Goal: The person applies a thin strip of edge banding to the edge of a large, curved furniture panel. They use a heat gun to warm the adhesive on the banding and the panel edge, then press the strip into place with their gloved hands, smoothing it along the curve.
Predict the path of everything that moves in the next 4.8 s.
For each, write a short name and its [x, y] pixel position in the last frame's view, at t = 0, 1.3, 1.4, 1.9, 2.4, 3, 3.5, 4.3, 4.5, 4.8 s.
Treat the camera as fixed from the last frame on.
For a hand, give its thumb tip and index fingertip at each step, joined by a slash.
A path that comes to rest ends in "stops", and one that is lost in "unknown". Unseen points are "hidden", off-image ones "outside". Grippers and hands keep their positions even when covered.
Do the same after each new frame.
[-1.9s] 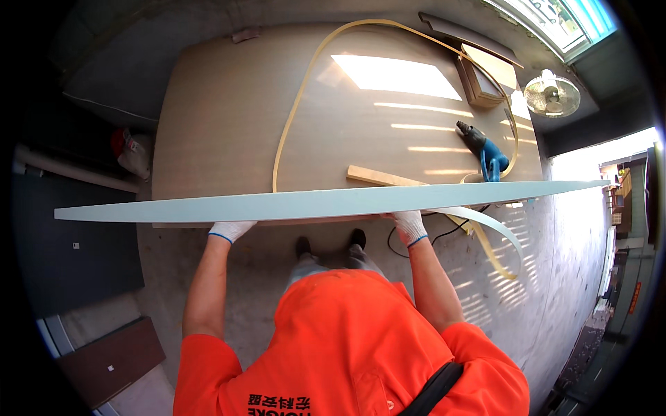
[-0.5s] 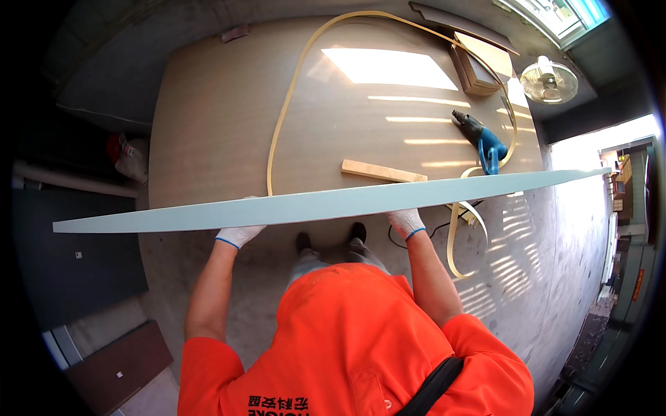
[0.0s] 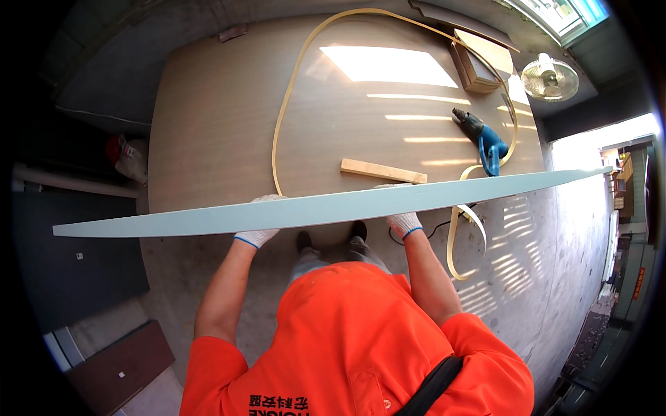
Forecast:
large curved panel with pale edge: [333, 208] [341, 216] [340, 219] [328, 231] [324, 245] [344, 252] [360, 281] [377, 256] [378, 228] [408, 222]
long white and tan edge banding strip: [463, 208] [400, 192] [398, 192] [392, 195] [397, 196] [395, 199] [394, 202] [454, 186] [477, 168] [447, 123]
left hand: [286, 210]/[285, 206] [301, 224]/[292, 206] [319, 233]/[309, 203] [324, 225]/[304, 202] [259, 227]/[231, 204] [343, 223]/[337, 196] [348, 187]/[332, 161] [326, 183]/[306, 161] [331, 182]/[312, 160] [354, 177]/[332, 156]
right hand: [379, 201]/[375, 190] [374, 198]/[373, 193] [372, 199]/[372, 192] [376, 197]/[375, 191] [379, 197]/[379, 192] [377, 198]/[376, 192] [375, 199]/[378, 192] [487, 175]/[483, 176] [512, 150]/[513, 148] [462, 105]/[446, 97]

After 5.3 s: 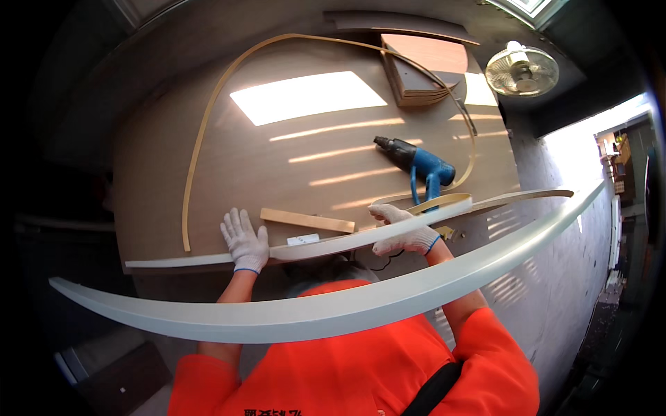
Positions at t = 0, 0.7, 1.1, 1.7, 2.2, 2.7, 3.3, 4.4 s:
large curved panel with pale edge: [343, 312] [293, 347] [250, 370] [243, 380] [272, 371] [241, 394] [270, 380] [240, 385]
long white and tan edge banding strip: [390, 231] [303, 255] [294, 254] [295, 255] [298, 257] stops
left hand: [263, 228]/[241, 210] [267, 228]/[248, 212] [201, 238]/[182, 224] [159, 241]/[145, 231] [275, 228]/[252, 210] [157, 238]/[144, 231] [241, 230]/[223, 216] [146, 239]/[136, 232]
right hand: [374, 246]/[371, 210] [278, 251]/[284, 249] stops

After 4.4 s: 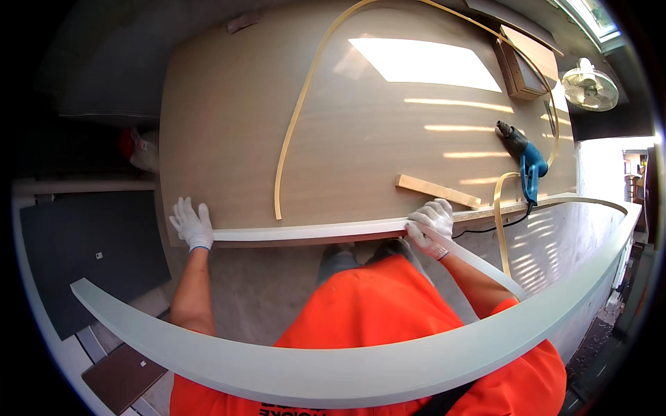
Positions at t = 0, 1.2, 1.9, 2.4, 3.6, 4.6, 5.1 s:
large curved panel with pale edge: [354, 376] [318, 384] [409, 330] [446, 284] [486, 193] [491, 248] [541, 174]
long white and tan edge banding strip: [432, 234] [426, 232] [429, 239] [438, 248] [445, 256] [366, 242] [388, 260]
blue heat gun: [527, 152] [527, 152] [527, 152] [527, 152] [584, 230] [596, 177] [643, 222]
left hand: [206, 206]/[191, 197] [191, 210]/[177, 201] [388, 197]/[370, 173] [384, 194]/[369, 174] [352, 185]/[341, 168] [340, 188]/[320, 179] [333, 185]/[313, 178]
right hand: [410, 224]/[414, 219] [409, 225]/[412, 216] [408, 225]/[413, 209] [472, 276]/[469, 273] [554, 248]/[560, 240] [569, 190]/[572, 186] [592, 204]/[597, 205]

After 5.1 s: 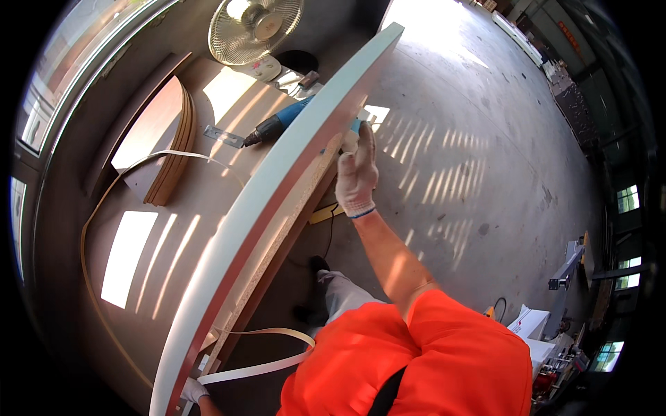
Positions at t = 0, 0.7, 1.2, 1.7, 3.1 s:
large curved panel with pale edge: [260, 208] [241, 186] [238, 198] [238, 203] [258, 188]
long white and tan edge banding strip: [271, 366] [261, 356] [267, 348] stops
left hand: [178, 371]/[171, 373] [191, 367]/[174, 366] stops
right hand: [341, 149]/[363, 125] [326, 111]/[367, 87] [298, 140]/[316, 102] [291, 161]/[283, 122] [402, 67]/[404, 65]

